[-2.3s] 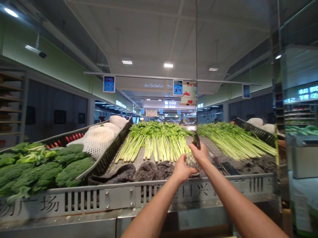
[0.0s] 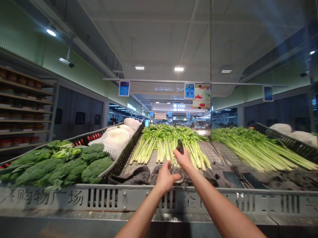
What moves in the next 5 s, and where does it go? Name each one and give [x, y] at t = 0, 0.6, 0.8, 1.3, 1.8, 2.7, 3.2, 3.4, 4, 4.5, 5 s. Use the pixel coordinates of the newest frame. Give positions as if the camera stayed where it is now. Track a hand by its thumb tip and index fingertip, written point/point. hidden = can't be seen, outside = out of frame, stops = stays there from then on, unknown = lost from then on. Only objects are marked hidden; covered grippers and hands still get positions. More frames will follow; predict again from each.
clear spray bottle with black nozzle: [178, 163] [158, 162] [160, 162] [177, 161] [186, 160] [196, 164] [212, 169] [215, 170] [209, 172] [206, 170] [206, 169]
left hand: [181, 177]/[172, 161] [161, 175]/[152, 165] [163, 175]/[155, 164] [181, 175]/[171, 162] [191, 174]/[179, 160] [202, 178]/[189, 164] [218, 186]/[204, 169] [222, 188]/[207, 170] [213, 190]/[203, 172] [210, 188]/[206, 175] [210, 187]/[203, 176]
right hand: [176, 150]/[175, 149] [155, 150]/[154, 150] [157, 150]/[157, 150] [174, 149]/[173, 150] [184, 149]/[183, 149] [192, 152]/[191, 151] [208, 156]/[207, 156] [212, 156]/[211, 157] [205, 163]/[205, 158] [203, 161]/[203, 159] [202, 163]/[203, 159]

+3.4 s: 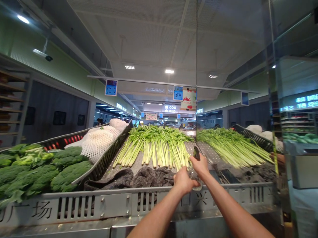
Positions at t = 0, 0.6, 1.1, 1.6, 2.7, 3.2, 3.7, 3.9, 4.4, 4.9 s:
clear spray bottle with black nozzle: [195, 169] [190, 172] [187, 170] [187, 169] [187, 169] [185, 164] [176, 167] [175, 167] [168, 165] [155, 163]
left hand: [199, 186]/[188, 170] [192, 188]/[185, 172] [190, 187]/[187, 175] [190, 186]/[185, 176] [189, 186]/[184, 174] [188, 179]/[182, 166] [181, 181]/[175, 172] [180, 181]/[174, 173] [172, 176]/[165, 172] [158, 174]/[152, 168]
right hand: [192, 157]/[192, 157] [187, 163]/[187, 159] [185, 162]/[185, 160] [184, 163]/[185, 159] [184, 163]/[185, 159] [182, 158]/[183, 154] [173, 159]/[175, 157] [172, 160]/[174, 157] [165, 156]/[166, 154] [152, 154]/[153, 152]

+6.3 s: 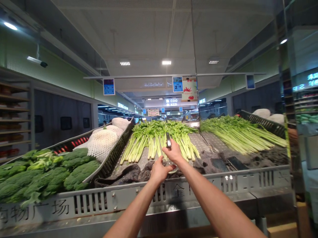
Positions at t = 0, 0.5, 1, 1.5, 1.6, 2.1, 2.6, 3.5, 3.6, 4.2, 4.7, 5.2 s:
clear spray bottle with black nozzle: [169, 155] [183, 157] [185, 160] [185, 160] [185, 160] [185, 160] [190, 160] [190, 153] [190, 151] [180, 149] [176, 150] [161, 152]
left hand: [174, 166]/[164, 156] [190, 170]/[181, 161] [189, 173]/[182, 164] [189, 174]/[182, 165] [189, 174]/[183, 165] [189, 175]/[182, 165] [194, 175]/[187, 167] [194, 166]/[183, 153] [194, 164]/[182, 150] [184, 160]/[174, 151] [179, 161]/[171, 153] [165, 161]/[157, 156]
right hand: [164, 147]/[167, 146] [180, 152]/[181, 146] [182, 154]/[182, 150] [182, 154]/[182, 150] [182, 155]/[182, 150] [182, 154]/[183, 150] [186, 152]/[187, 151] [187, 144]/[188, 142] [186, 142]/[188, 140] [177, 140]/[178, 140] [173, 141]/[174, 141] [157, 143]/[159, 142]

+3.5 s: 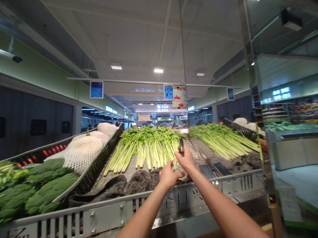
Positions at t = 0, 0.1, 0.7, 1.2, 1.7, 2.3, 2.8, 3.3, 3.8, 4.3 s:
clear spray bottle with black nozzle: [180, 161] [180, 159] [170, 157] [165, 158] [151, 161] [125, 163] [132, 162] [151, 155] [170, 155] [185, 161]
left hand: [183, 175]/[173, 161] [183, 173]/[172, 158] [174, 169]/[164, 160] [169, 170]/[160, 162] [154, 171]/[146, 165] [131, 175]/[124, 168] [138, 173]/[130, 167] [156, 167]/[148, 159] [174, 168]/[165, 157] [189, 174]/[177, 160]
right hand: [176, 152]/[178, 150] [176, 150]/[178, 148] [166, 148]/[168, 148] [163, 149]/[164, 149] [147, 151]/[149, 151] [119, 157]/[122, 151] [127, 155]/[129, 152] [148, 148]/[150, 147] [166, 148]/[168, 147] [182, 152]/[183, 151]

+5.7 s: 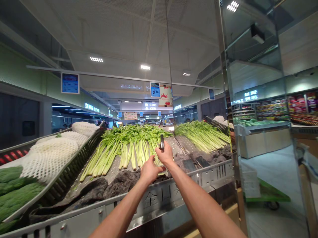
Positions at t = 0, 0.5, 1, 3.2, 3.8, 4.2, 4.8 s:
clear spray bottle with black nozzle: [160, 157] [146, 161] [125, 168] [113, 171] [103, 180] [107, 180] [110, 169]
left hand: [164, 168]/[156, 156] [148, 173]/[141, 162] [127, 180]/[124, 165] [122, 163]/[117, 158] [107, 169]/[104, 165] [113, 171]/[111, 167] [114, 163]/[113, 157]
right hand: [158, 148]/[160, 147] [142, 153]/[144, 152] [122, 158]/[125, 155] [154, 136]/[158, 125] [105, 196]/[112, 177] [107, 194]/[115, 176] [107, 188]/[117, 166]

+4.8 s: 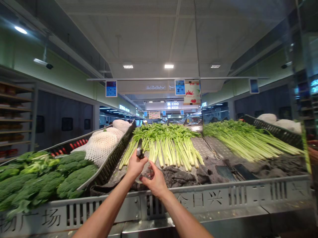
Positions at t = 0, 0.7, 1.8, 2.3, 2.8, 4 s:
clear spray bottle with black nozzle: [144, 163] [154, 157] [165, 164] [165, 170] [168, 165] [198, 165]
left hand: [147, 157]/[145, 152] [160, 151]/[157, 148] unknown
right hand: [142, 179]/[149, 161] [153, 173]/[163, 157] [164, 182]/[170, 165] [162, 191]/[170, 171] [164, 183]/[172, 165] [194, 181]/[203, 165]

